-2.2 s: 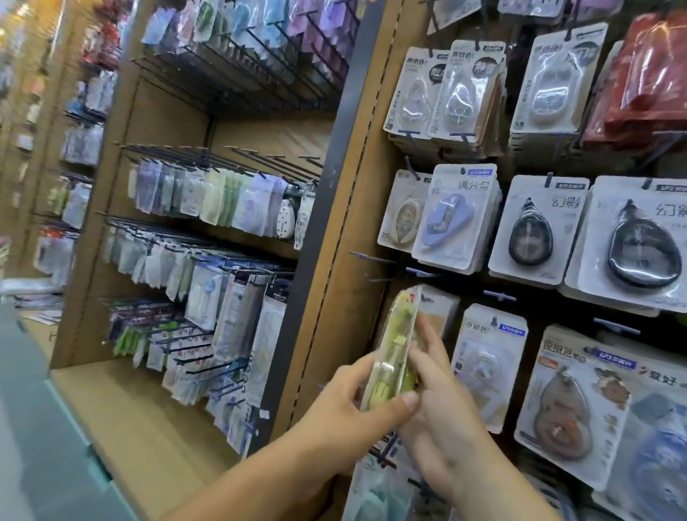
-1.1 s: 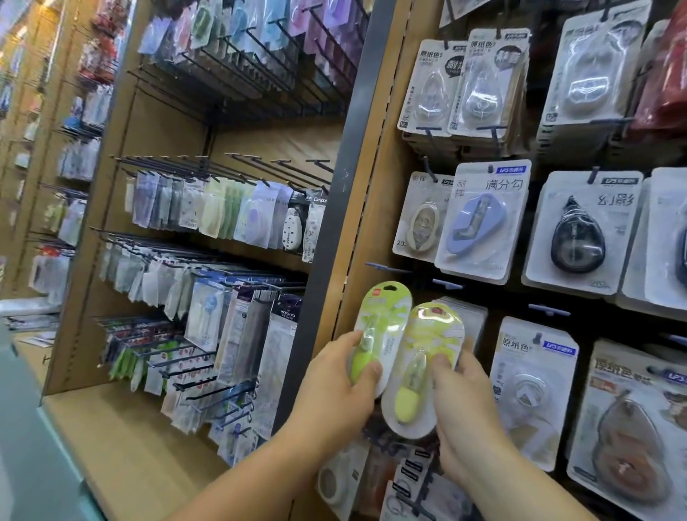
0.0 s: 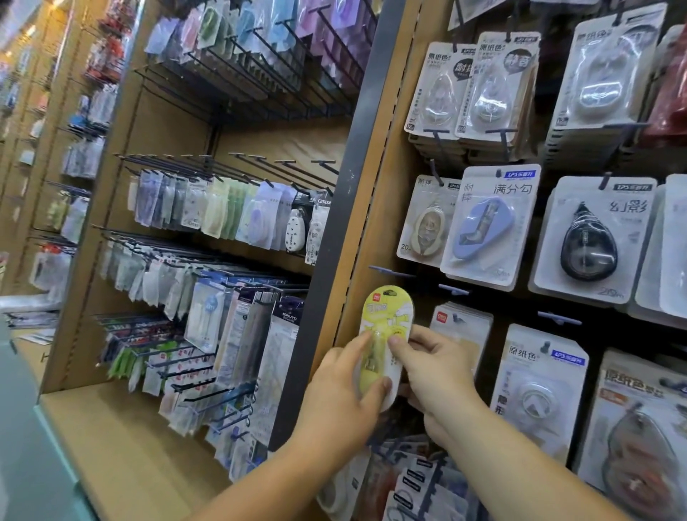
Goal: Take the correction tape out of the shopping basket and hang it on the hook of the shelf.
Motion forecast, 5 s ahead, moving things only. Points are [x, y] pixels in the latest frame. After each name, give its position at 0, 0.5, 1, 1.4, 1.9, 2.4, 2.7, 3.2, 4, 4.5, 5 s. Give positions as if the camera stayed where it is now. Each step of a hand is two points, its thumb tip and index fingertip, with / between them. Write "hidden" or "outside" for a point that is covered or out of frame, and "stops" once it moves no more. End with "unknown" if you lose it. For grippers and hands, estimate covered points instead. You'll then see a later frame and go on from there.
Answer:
left hand: [387, 374]/[369, 322] [390, 368]/[377, 329] [364, 406]/[368, 375] outside outside outside outside outside outside outside outside
right hand: [392, 337]/[387, 327] [410, 347]/[415, 311] [430, 479]/[430, 444] outside unknown

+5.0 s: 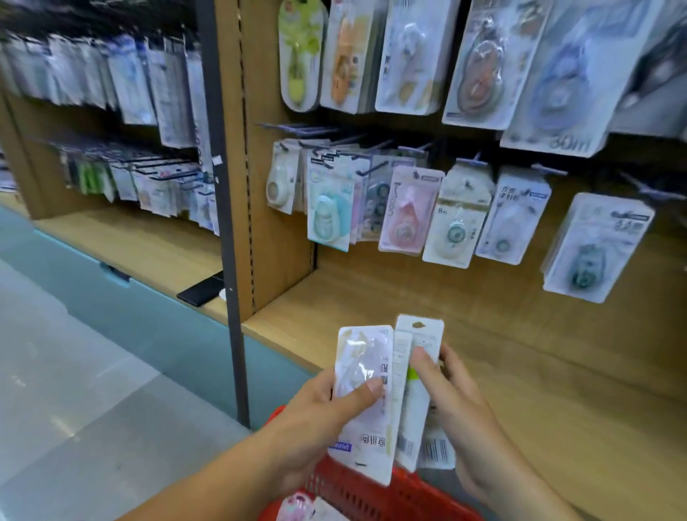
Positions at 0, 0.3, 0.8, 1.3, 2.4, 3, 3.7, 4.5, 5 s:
white correction tape pack with blue label: [364, 400] [385, 383] [393, 342] [391, 338] [411, 366] [415, 351] [400, 337] [443, 243] [445, 80]
teal correction tape pack: [399, 387] [410, 378] [425, 366] [392, 398] [381, 352] [421, 373] [420, 358] [487, 248] [505, 108]
orange correction tape pack: [419, 381] [417, 333] [449, 333] [460, 338] [449, 327] [459, 325] [469, 319] [618, 154] outside
white correction tape pack with blue label: [437, 446] [436, 347] [469, 349] [452, 413] [440, 423] [442, 412] hidden hidden hidden
left hand: [380, 381]/[387, 373] [400, 363]/[405, 348] [402, 368]/[396, 342] [385, 368]/[378, 347] [406, 354]/[383, 331] [409, 352]/[418, 343] [395, 338]/[411, 332] [450, 267]/[423, 232] [459, 81]/[432, 57]
right hand: [411, 350]/[403, 337] [399, 351]/[406, 324] [433, 339]/[479, 296] [448, 346]/[477, 291] [428, 349]/[437, 310] [422, 340]/[433, 311] [441, 340]/[479, 280] [509, 220]/[574, 137] [538, 26]/outside

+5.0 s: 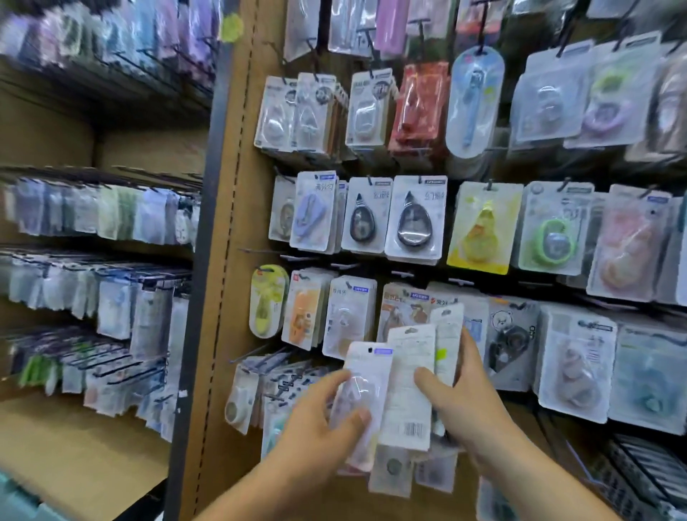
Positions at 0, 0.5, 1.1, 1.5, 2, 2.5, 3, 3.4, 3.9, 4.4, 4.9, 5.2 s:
white correction tape pack with blue label: [361, 404] [340, 319] [357, 313] [341, 295] [341, 295] [341, 295] [341, 295] [341, 295] [341, 295] [341, 295] [341, 295] hidden
teal correction tape pack: [409, 387] [384, 350] [386, 354] [351, 344] [293, 344] [261, 353] [264, 373] [262, 321] [280, 312] [298, 309] hidden hidden
orange correction tape pack: [445, 349] [424, 321] [425, 325] [384, 320] [314, 346] [285, 343] [287, 346] [310, 316] [319, 305] [314, 298] [286, 311] [283, 316]
white correction tape pack with blue label: hidden hidden hidden hidden [324, 398] [315, 361] [323, 365] [340, 346] [350, 334] [345, 332] [354, 333] [343, 327]
left hand: [371, 401]/[355, 365] [342, 325]/[330, 293] [340, 330]/[341, 294] [372, 364]/[339, 321] [302, 358]/[306, 346] [273, 365]/[286, 351] [281, 375]/[285, 344] [266, 334]/[253, 311] [276, 323]/[265, 292] [295, 315]/[281, 290] [278, 320]/[277, 300] [270, 323]/[270, 288]
right hand: [414, 364]/[437, 318] [396, 336]/[423, 299] [399, 340]/[424, 300] [358, 340]/[374, 304] [313, 307]/[327, 303] [314, 321]/[290, 321] [293, 356]/[304, 336] [310, 327]/[327, 313] [318, 324]/[343, 308] [321, 315]/[339, 301] [336, 318]/[347, 309] [324, 315]/[335, 305]

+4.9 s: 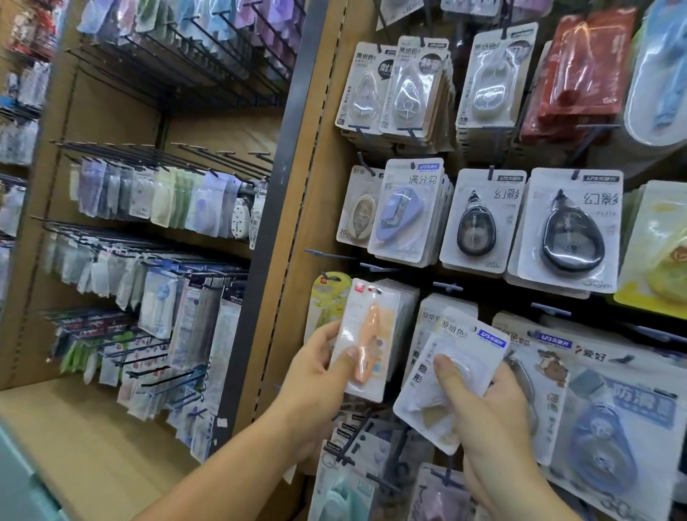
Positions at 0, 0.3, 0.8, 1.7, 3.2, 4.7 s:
orange correction tape pack: [366, 339] [360, 345] [365, 337] [373, 316] hidden hidden
white correction tape pack with blue label: [451, 378] [436, 368] [432, 370] [444, 356] [443, 432] hidden
left hand: [354, 351]/[353, 322] [341, 351]/[345, 305] [342, 345]/[346, 305] [424, 357]/[426, 315] outside outside
right hand: [437, 360]/[450, 348] [422, 354]/[434, 340] [421, 356]/[429, 340] [446, 350]/[493, 297] outside outside

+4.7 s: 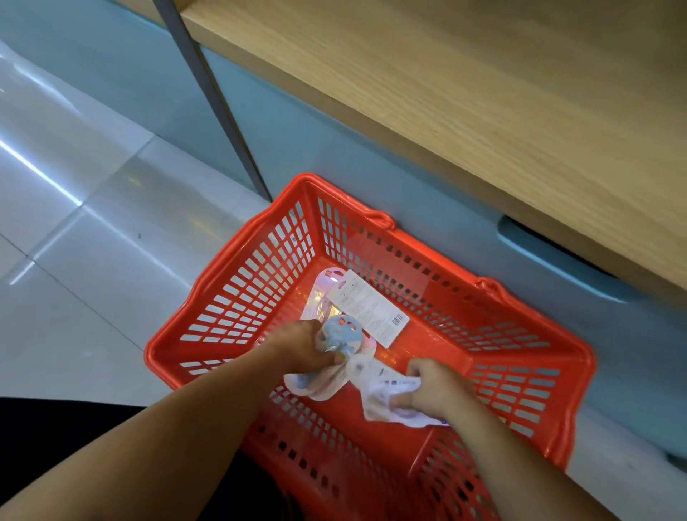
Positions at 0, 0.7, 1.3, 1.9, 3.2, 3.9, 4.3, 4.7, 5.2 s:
blue oval correction tape pack: [327, 349] [357, 375] [317, 316] [321, 316] [387, 384] [344, 348] [372, 335] hidden hidden
pink oval correction tape pack: [335, 380] [335, 380] [335, 380] [335, 380] hidden [321, 393] [414, 411] hidden hidden
white correction tape pack with blue label: [399, 400] [434, 362] [398, 354] [395, 337] [435, 376] [424, 376] [675, 393] hidden hidden
oval correction tape pack with white back: [365, 373] [411, 338] [372, 324] hidden hidden hidden outside hidden hidden
left hand: [342, 355]/[321, 335] [370, 386]/[345, 342] [328, 314]/[307, 295] [342, 325]/[309, 296] [389, 393]/[372, 350] [374, 350]/[350, 314] [469, 253]/[428, 219] unknown
right hand: [390, 401]/[412, 386] [447, 353]/[448, 368] [414, 344]/[406, 352] [411, 336]/[405, 338] [448, 365]/[443, 372] [443, 348]/[443, 371] [568, 255]/[562, 265] unknown

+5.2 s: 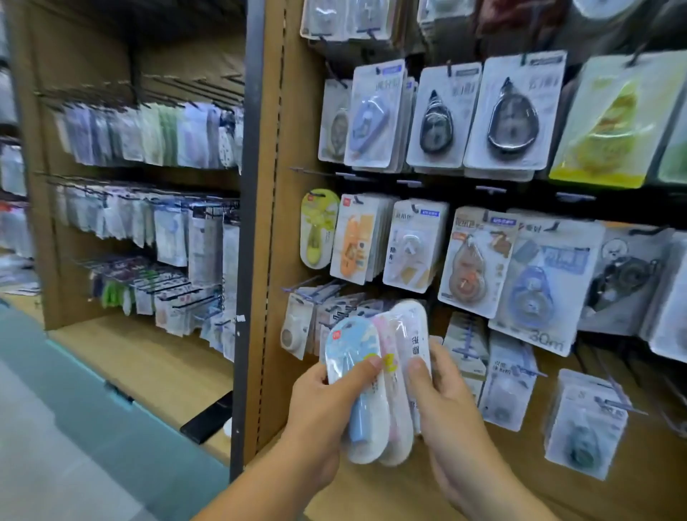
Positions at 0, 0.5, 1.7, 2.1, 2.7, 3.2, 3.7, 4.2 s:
blue oval correction tape pack: [356, 387] [338, 290] [314, 221] [305, 208] [305, 208] hidden hidden hidden
pink oval correction tape pack: [395, 392] [377, 304] [355, 252] [364, 260] [320, 251] [306, 222] [313, 224] [310, 218]
white correction tape pack with blue label: [414, 349] [380, 230] [348, 187] [365, 193] [350, 233] [350, 233] [354, 231] [364, 232]
oval correction tape pack with white back: hidden hidden hidden hidden hidden [350, 279] [356, 279] [370, 280]
left hand: [380, 360]/[371, 361] [353, 261]/[336, 264] [319, 238]/[307, 214] [319, 250]/[319, 226] [326, 257]/[328, 230] [308, 231]/[300, 222] [313, 235]/[308, 232] [326, 236]/[325, 219]
right hand: [412, 354]/[404, 331] [360, 276]/[374, 249] [341, 240]/[359, 202] [348, 241]/[375, 208] [341, 232]/[349, 215] [347, 240]/[355, 209] [354, 240]/[362, 211] [362, 240]/[370, 215]

